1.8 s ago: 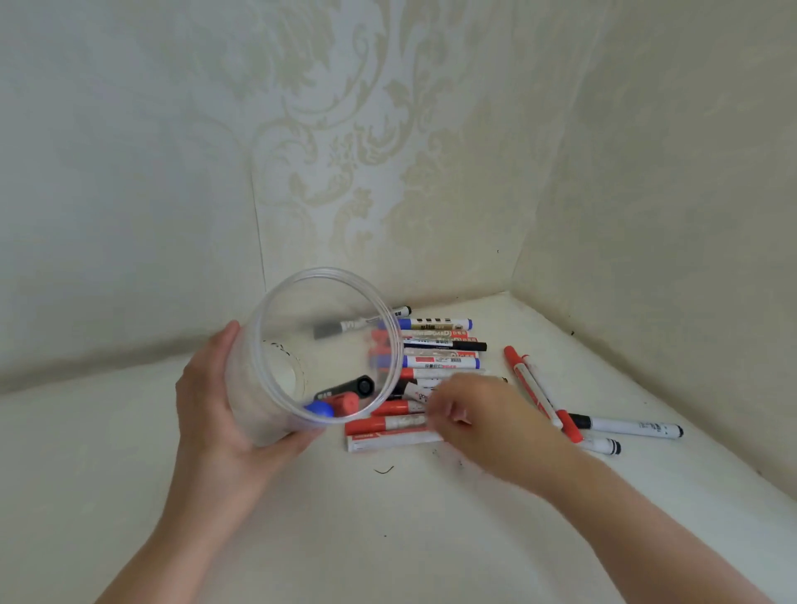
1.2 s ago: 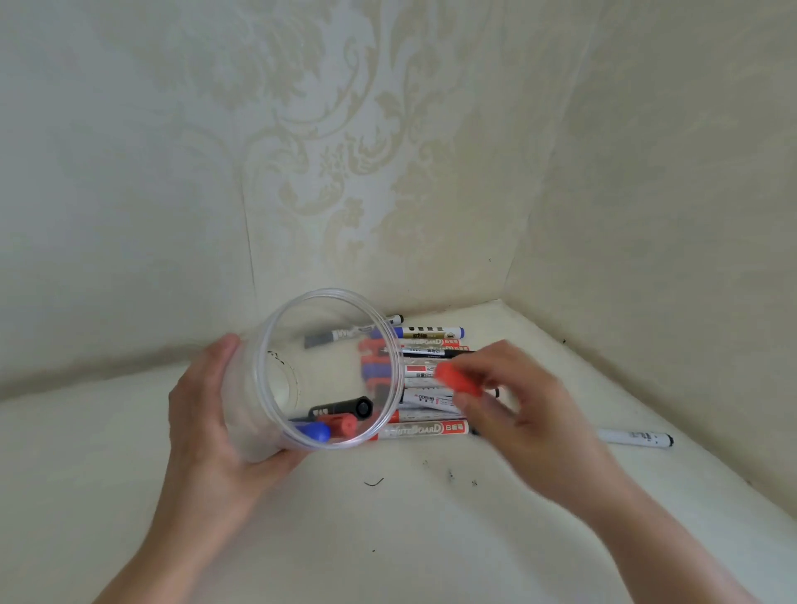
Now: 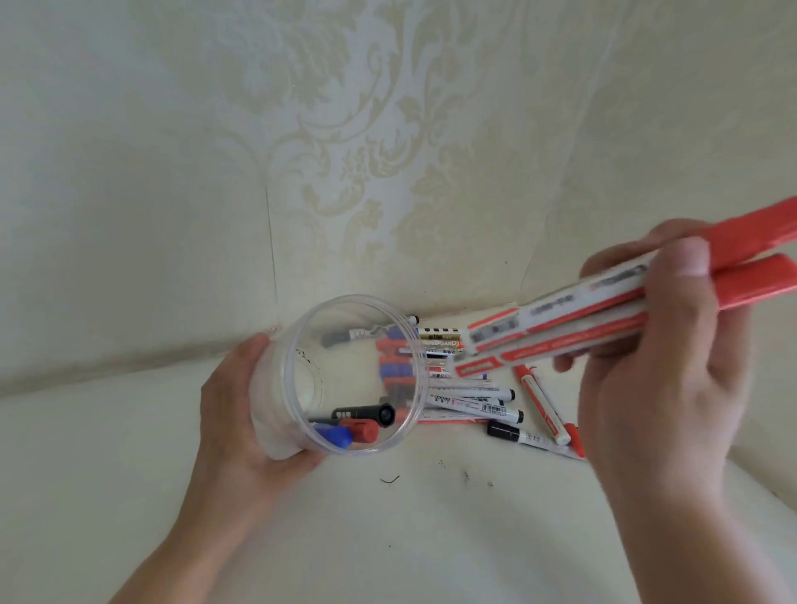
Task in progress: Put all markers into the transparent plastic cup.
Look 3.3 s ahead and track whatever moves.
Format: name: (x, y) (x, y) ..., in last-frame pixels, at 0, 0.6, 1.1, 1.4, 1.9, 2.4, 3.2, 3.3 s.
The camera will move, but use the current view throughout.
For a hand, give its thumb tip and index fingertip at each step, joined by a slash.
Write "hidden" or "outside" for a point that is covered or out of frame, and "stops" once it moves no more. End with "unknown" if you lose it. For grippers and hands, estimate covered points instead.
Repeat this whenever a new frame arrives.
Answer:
transparent plastic cup: (339, 379) (333, 380) (317, 367) (317, 364) (321, 369) (338, 384) (331, 382) (332, 381)
pair of red-capped markers: (629, 299) (360, 393) (354, 381) (353, 379) (353, 384) (356, 388) (362, 394) (365, 392)
black-capped white marker: (536, 441) (536, 441) (530, 438) (474, 435) (444, 410) (382, 370) (337, 414) (340, 413)
black-capped white marker: (467, 407) (467, 407) (467, 407) (467, 407) (424, 395) (400, 383) (355, 402) (362, 401)
thick red-capped marker: (438, 417) (438, 417) (438, 417) (438, 417) (435, 439) (589, 516) (589, 516) (604, 595)
left hand: (343, 441)/(285, 348) (335, 458)/(279, 338) (342, 452)/(276, 342) (334, 446)/(270, 350) (330, 453)/(264, 332) (345, 440)/(283, 338) (322, 462)/(269, 342) (327, 462)/(284, 341)
right hand: (663, 238)/(634, 267) (416, 366)/(397, 360) (532, 439)/(516, 420) (481, 452)/(455, 430) (435, 409)/(427, 404) (367, 352)/(386, 332) (551, 557)/(528, 491) (574, 599)/(537, 561)

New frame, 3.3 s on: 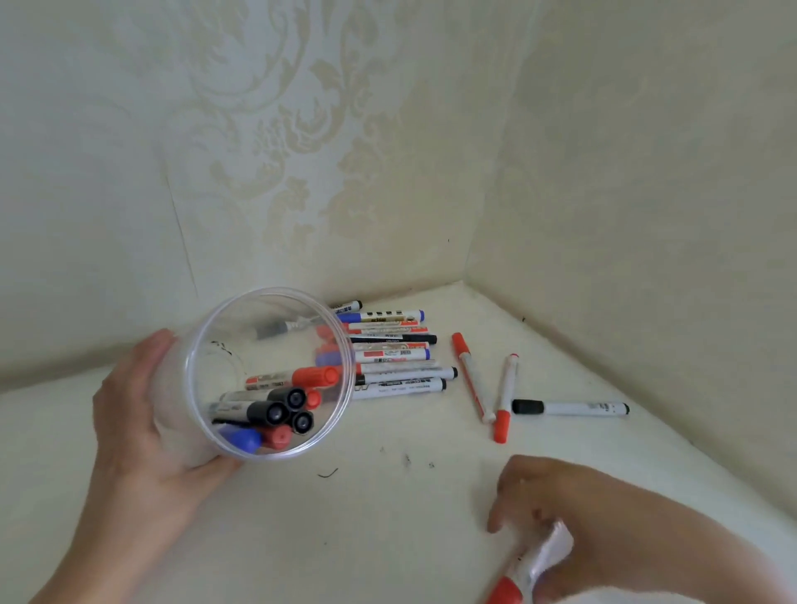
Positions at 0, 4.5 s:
transparent plastic cup: (254, 376) (228, 359)
left hand: (248, 464)/(197, 337) (223, 369)/(278, 381)
right hand: (508, 568)/(475, 535) (335, 256)/(329, 247)

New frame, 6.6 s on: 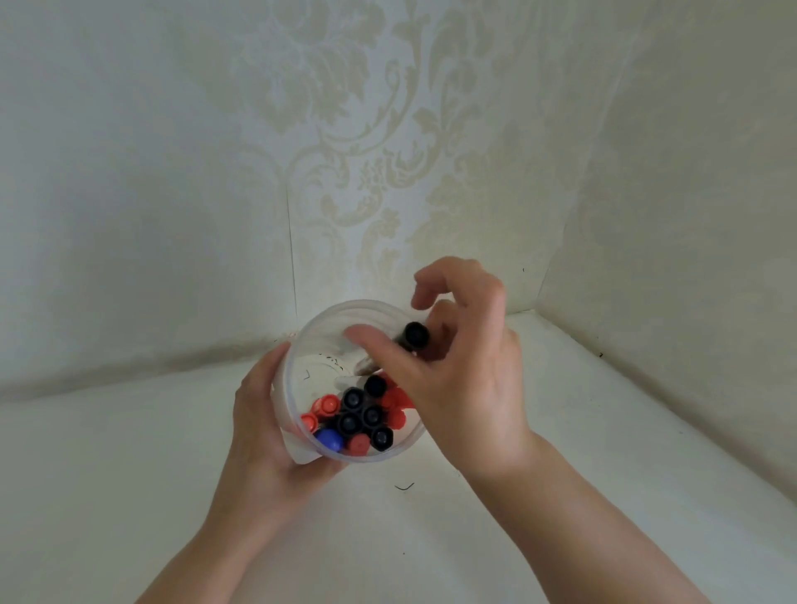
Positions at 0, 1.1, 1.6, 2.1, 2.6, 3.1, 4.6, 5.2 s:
transparent plastic cup: (352, 384) (343, 330) (355, 335) (374, 346) (367, 340) (352, 331) (367, 335) (359, 342)
pair of blue and red markers: hidden (437, 381) (471, 326) (409, 305) (389, 335) (375, 325) hidden hidden
thin black marker: (447, 358) (447, 358) (447, 358) (447, 358) (447, 358) (465, 392) (463, 187) (381, 268)
slim red-capped marker: hidden (442, 340) (442, 340) (442, 340) (442, 340) (442, 340) (487, 257) (373, 304)
left hand: (365, 460)/(295, 356) (372, 415)/(321, 311) (378, 413)/(326, 313) (370, 413)/(335, 319) (382, 426)/(345, 332) (374, 410)/(325, 322) (372, 399)/(329, 309) (365, 405)/(322, 310)
right hand: (345, 324)/(414, 265) (447, 382)/(438, 356) (455, 332)/(462, 330) (383, 306)/(397, 264) (467, 281)/(451, 277) (489, 391)/(473, 384) (425, 223)/(458, 210) (353, 328)/(342, 314)

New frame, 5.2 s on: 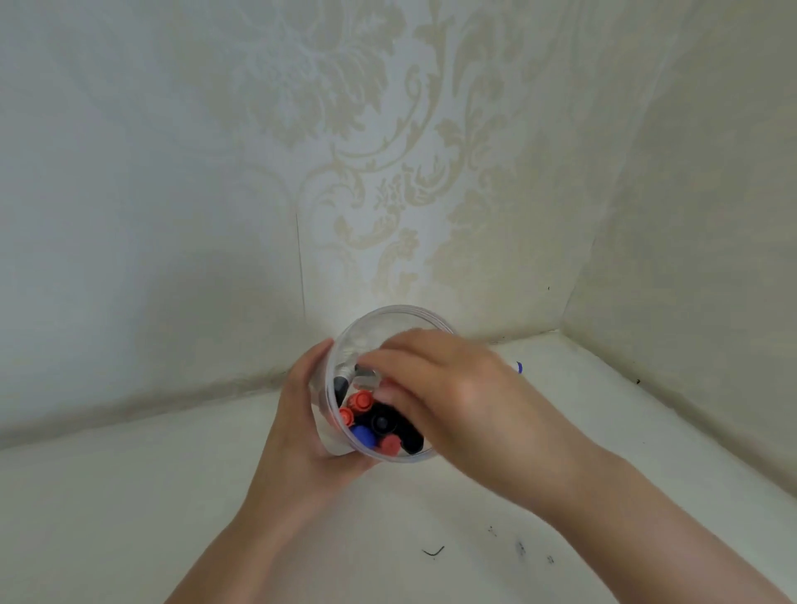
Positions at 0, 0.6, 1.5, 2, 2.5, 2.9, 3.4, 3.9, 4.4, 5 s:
transparent plastic cup: (380, 385) (358, 361) (382, 372) (387, 379) (374, 370) (379, 371) (317, 344) (343, 349) (378, 381) (397, 381)
thin black marker: (412, 318) (373, 332) (376, 354) (373, 357) (370, 358) (368, 360) (305, 332) (323, 337) (346, 355) (375, 377)
slim red-capped marker: (400, 343) (327, 363) (352, 370) hidden hidden hidden hidden hidden hidden hidden
patterned blue marker and red marker pair: (472, 372) (466, 371) (459, 340) (450, 302) (385, 335) hidden hidden hidden hidden hidden
black-capped white marker: hidden (426, 355) hidden hidden hidden hidden (410, 357) (494, 280) (370, 328) (393, 364)
left hand: (386, 453)/(339, 351) (389, 449)/(321, 334) (379, 437)/(328, 340) (389, 445)/(335, 342) (395, 434)/(343, 349) (387, 434)/(329, 338) (359, 407)/(300, 347) (375, 409)/(317, 337) (390, 446)/(334, 356) (408, 466)/(360, 360)
right hand: (377, 379)/(363, 359) (484, 359)/(468, 346) unknown

